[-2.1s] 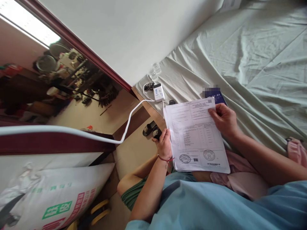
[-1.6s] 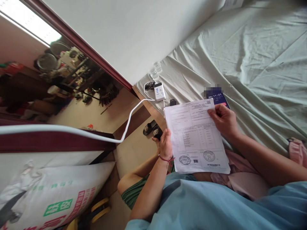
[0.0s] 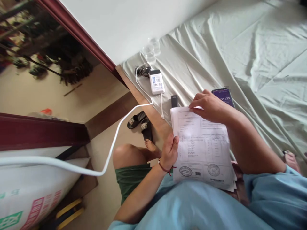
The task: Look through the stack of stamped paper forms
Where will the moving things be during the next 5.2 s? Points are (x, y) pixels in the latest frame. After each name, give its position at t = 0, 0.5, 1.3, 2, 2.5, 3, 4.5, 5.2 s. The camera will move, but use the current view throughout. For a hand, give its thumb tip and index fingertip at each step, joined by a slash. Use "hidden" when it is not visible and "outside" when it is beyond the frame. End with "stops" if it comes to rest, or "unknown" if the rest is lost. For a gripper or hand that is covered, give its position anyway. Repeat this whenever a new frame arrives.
left hand: (178, 136)/(183, 136) (176, 133)/(177, 132) (177, 132)/(178, 134) (176, 133)/(178, 133) (176, 135)/(178, 135) (176, 139)/(178, 145) (173, 136)/(176, 142) (174, 136)/(175, 143)
right hand: (190, 109)/(190, 113) (190, 108)/(195, 114) (188, 105)/(186, 109) (185, 105)/(184, 110) (182, 107)/(181, 113) (180, 113)/(182, 118) (183, 108)/(174, 106) (187, 120)/(178, 114)

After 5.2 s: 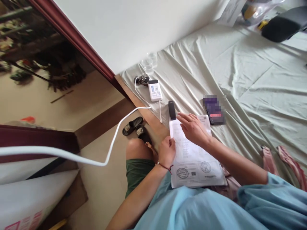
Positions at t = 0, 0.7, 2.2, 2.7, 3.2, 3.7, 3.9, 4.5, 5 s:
stack of stamped paper forms: (195, 151) (192, 148) (193, 147) (192, 145) (204, 146) (198, 140) (200, 138) (199, 140) (202, 136)
left hand: (172, 138)/(174, 145) (171, 136)/(173, 141) (170, 136)/(170, 142) (172, 135)/(171, 141) (191, 139)/(189, 138) unknown
right hand: (183, 124)/(176, 118) (227, 178)/(229, 164) (221, 141)/(219, 139) (210, 135)/(208, 133) (225, 131)/(221, 125) (217, 135)/(214, 137) (221, 133)/(217, 132) (217, 134)/(216, 138) (224, 133)/(220, 135)

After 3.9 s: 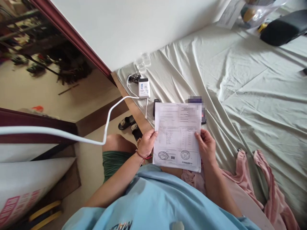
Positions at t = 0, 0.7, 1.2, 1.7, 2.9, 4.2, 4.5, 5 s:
stack of stamped paper forms: (177, 135) (177, 138) (179, 134) (176, 137) (173, 131) (171, 132) stops
left hand: (159, 131)/(159, 133) (154, 129)/(155, 128) (154, 129)/(153, 129) (150, 129)/(150, 132) (150, 127)/(152, 130) (149, 127)/(151, 135) stops
right hand: (196, 133)/(195, 132) (194, 134)/(195, 138) (199, 133)/(198, 135) (195, 134)/(195, 134) (189, 123)/(190, 124) (187, 126)/(186, 127) (187, 126)/(188, 125) (190, 125)/(189, 126)

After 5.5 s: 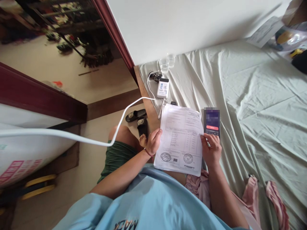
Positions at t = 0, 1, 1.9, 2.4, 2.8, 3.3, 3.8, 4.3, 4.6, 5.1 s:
stack of stamped paper forms: (180, 139) (181, 141) (181, 140) (183, 146) (184, 148) (184, 145) (183, 135) (183, 133) (182, 139) (181, 142)
left hand: (162, 129)/(160, 137) (164, 129)/(160, 138) (162, 133)/(158, 142) (161, 141)/(164, 147) (165, 142)/(171, 136) (165, 140)/(169, 138) (162, 116)/(166, 114) (163, 121)/(168, 117) (166, 123)/(171, 119) (164, 117)/(164, 108)
right hand: (202, 136)/(200, 137) (202, 136)/(200, 138) (203, 136)/(203, 129) (203, 137)/(199, 132) (205, 137)/(200, 130) (203, 139)/(198, 133) (201, 142)/(197, 133) (203, 142)/(198, 139) (202, 140)/(197, 136) (200, 140)/(195, 138)

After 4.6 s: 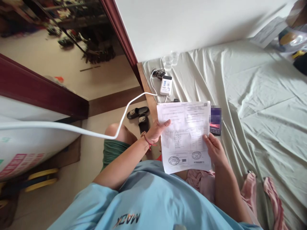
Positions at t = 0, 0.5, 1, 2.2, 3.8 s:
stack of stamped paper forms: (185, 135) (184, 138) (186, 142) (187, 145) (187, 145)
left hand: (170, 119)/(174, 116) (168, 113)/(168, 104) (171, 110)/(171, 107) (169, 120)/(167, 122) (170, 119)/(177, 109)
right hand: (204, 136)/(199, 133) (202, 136)/(197, 135) (202, 136)/(200, 140) unknown

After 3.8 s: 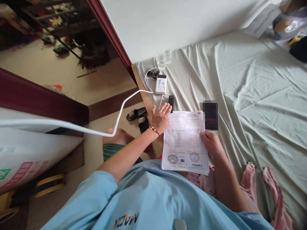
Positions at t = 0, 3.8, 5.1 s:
stack of stamped paper forms: (185, 141) (185, 132) (184, 137)
left hand: (167, 116)/(173, 106) (161, 121)/(168, 124) (167, 124)/(165, 129)
right hand: (200, 133)/(201, 139) (203, 129)/(203, 130) (203, 130)/(203, 130)

